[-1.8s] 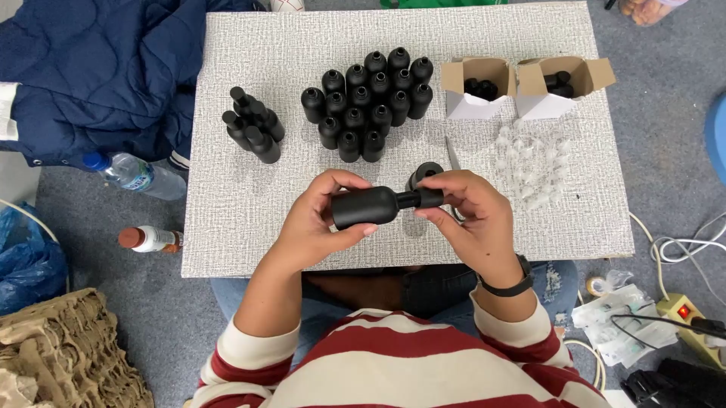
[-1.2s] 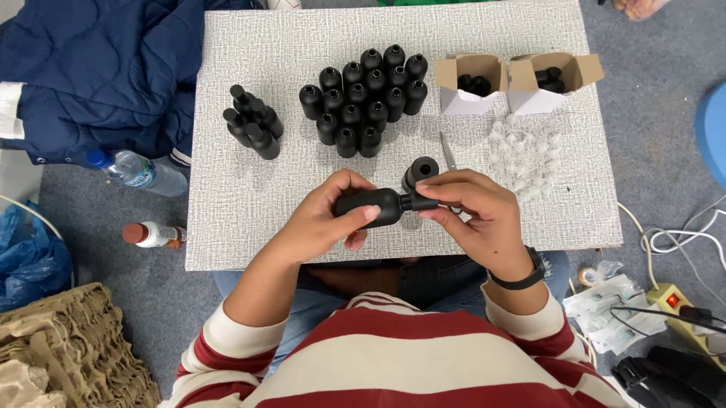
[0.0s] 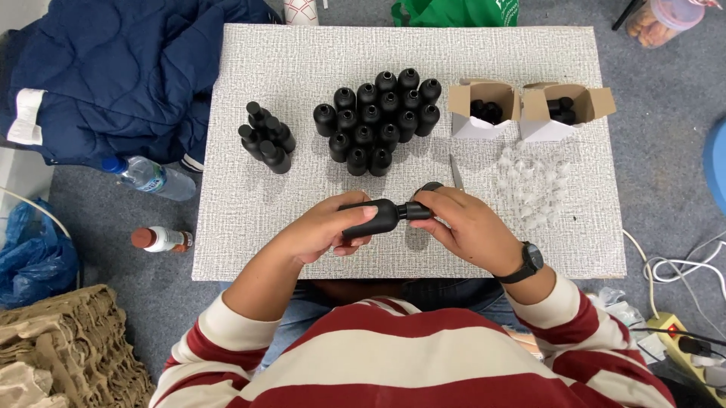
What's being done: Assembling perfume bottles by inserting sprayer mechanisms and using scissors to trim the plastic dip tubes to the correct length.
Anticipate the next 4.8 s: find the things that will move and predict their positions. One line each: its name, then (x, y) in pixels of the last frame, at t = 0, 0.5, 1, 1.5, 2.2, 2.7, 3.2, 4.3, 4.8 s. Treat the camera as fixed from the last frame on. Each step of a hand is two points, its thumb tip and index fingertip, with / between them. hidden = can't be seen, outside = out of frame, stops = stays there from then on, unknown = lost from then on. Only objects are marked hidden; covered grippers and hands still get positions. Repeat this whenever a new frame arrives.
matte black perfume bottle with cap: (377, 216) (389, 218) (393, 222) (415, 198) (418, 188) (421, 209) (419, 204) (437, 154) (432, 152)
left hand: (372, 208)/(372, 219) (392, 214)/(392, 226) (396, 225)/(401, 222) (420, 211)/(421, 187) (398, 149)/(423, 135) (426, 168)/(444, 156) (405, 156)/(427, 148) (390, 164)/(389, 137) (383, 164)/(384, 135)
right hand: (416, 220)/(414, 198) (423, 217)/(423, 193) (427, 224)/(426, 202) (439, 187)/(429, 163) (416, 210)/(414, 178) (442, 215)/(418, 202) (447, 191)/(401, 192) (463, 168)/(471, 125) (455, 171)/(469, 125)

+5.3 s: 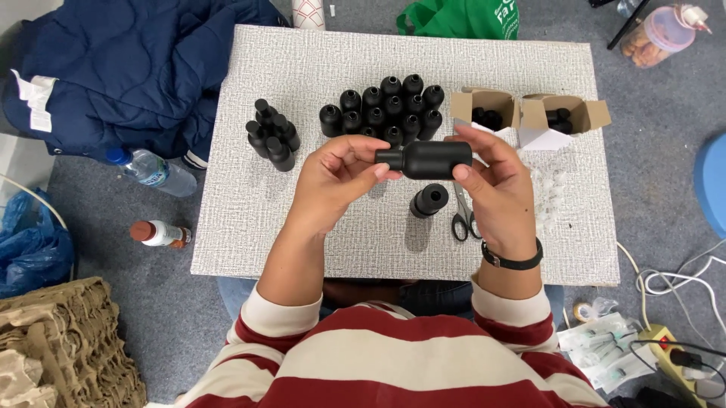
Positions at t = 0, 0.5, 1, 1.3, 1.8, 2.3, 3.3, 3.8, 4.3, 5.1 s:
matte black perfume bottle with cap: (430, 160) (426, 154) (425, 154) (425, 153) (421, 166) (422, 171) (408, 175) (415, 163) stops
left hand: (385, 170)/(386, 144) (382, 168)/(380, 140) (386, 166)/(384, 142) (383, 165)/(377, 131) (383, 158)/(377, 134) (385, 161)/(380, 137) (374, 159)/(371, 145) (379, 161)/(376, 138) stops
right hand: (455, 164)/(462, 128) (452, 166)/(454, 130) (456, 161)/(455, 128) (446, 169)/(458, 128) (431, 196)/(454, 149) (437, 194)/(448, 158) (416, 201)/(443, 163) (439, 184)/(444, 141) (434, 183)/(447, 140) (433, 182)/(443, 137)

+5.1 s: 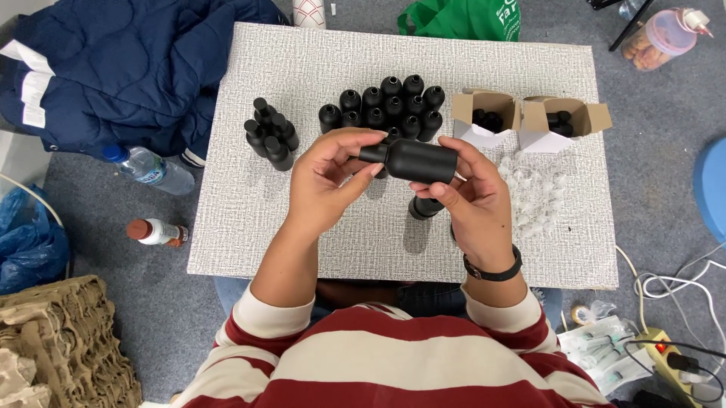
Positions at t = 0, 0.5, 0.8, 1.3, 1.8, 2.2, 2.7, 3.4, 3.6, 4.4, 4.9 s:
matte black perfume bottle with cap: (415, 160) (420, 163) (420, 164) (417, 164) (421, 163) (418, 161) (416, 158) (407, 163) (404, 167) (413, 191) (418, 183)
left hand: (377, 165)/(375, 138) (382, 173)/(377, 141) (382, 175)/(375, 140) (379, 170)/(377, 142) (384, 171)/(380, 144) (381, 171)/(377, 142) (380, 165)/(374, 133) (377, 154)/(369, 118) (378, 148)/(371, 115) (407, 188)/(418, 139) (404, 187)/(415, 158)
right hand: (433, 184)/(444, 139) (440, 178)/(454, 137) (436, 184)/(454, 140) (445, 178)/(447, 147) (443, 179)/(454, 141) (442, 179)/(450, 137) (434, 182)/(452, 132) (418, 196)/(440, 172) (409, 205)/(433, 185) (385, 195)/(433, 133) (393, 198)/(457, 125)

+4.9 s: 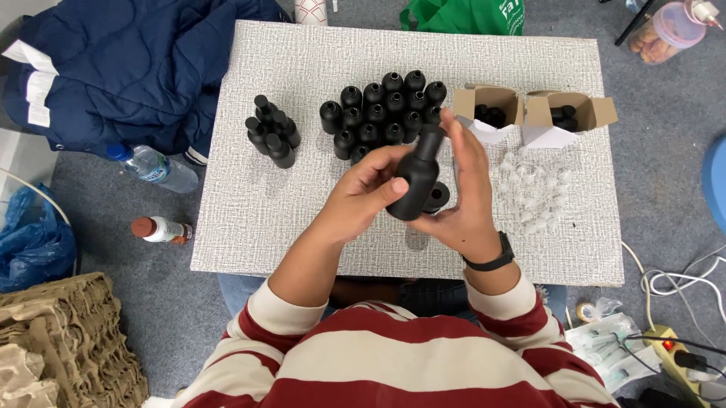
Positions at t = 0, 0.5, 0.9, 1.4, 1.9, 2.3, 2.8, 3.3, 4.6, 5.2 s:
matte black perfume bottle with cap: (415, 179) (399, 158) (415, 153) (420, 154) (418, 155) (423, 153) (418, 153) (417, 158) (421, 152) (422, 154)
left hand: (402, 184)/(413, 154) (396, 173)/(378, 121) (380, 156)/(383, 134) (383, 166)/(384, 136) (371, 160)/(374, 139) (378, 169)/(377, 139) (373, 165)/(371, 138) (376, 167)/(375, 144) (373, 162)/(372, 134) (375, 166)/(375, 143)
right hand: (390, 195)/(453, 120) (425, 183)/(415, 154) (443, 172)/(446, 140) (445, 176)/(462, 132) (438, 178)/(457, 129) (449, 170)/(464, 130) (438, 173)/(456, 128) (444, 167)/(457, 134) (442, 169)/(455, 125) (444, 168)/(457, 126)

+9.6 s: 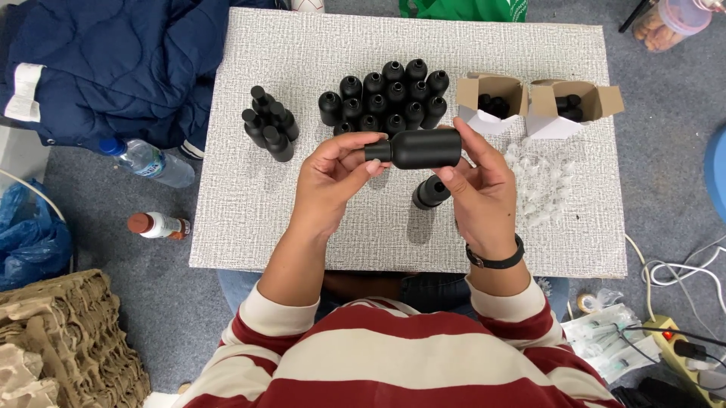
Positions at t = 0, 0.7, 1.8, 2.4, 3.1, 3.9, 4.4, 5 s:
matte black perfume bottle with cap: (420, 148) (420, 150) (416, 178) (415, 199) (411, 232) (395, 242) (406, 238) (401, 226)
left hand: (377, 163)/(374, 135) (376, 165)/(370, 138) (378, 167)/(371, 147) (400, 206)/(405, 168) (400, 240)/(413, 213) (384, 249)/(393, 214) (376, 225)/(393, 218) (385, 230)/(397, 221)
right hand: (442, 166)/(460, 121) (453, 164)/(462, 126) (425, 210)/(456, 169) (397, 240)/(434, 172) (379, 257)/(445, 186) (367, 292)/(422, 198) (389, 265)/(414, 222) (402, 245)/(407, 201)

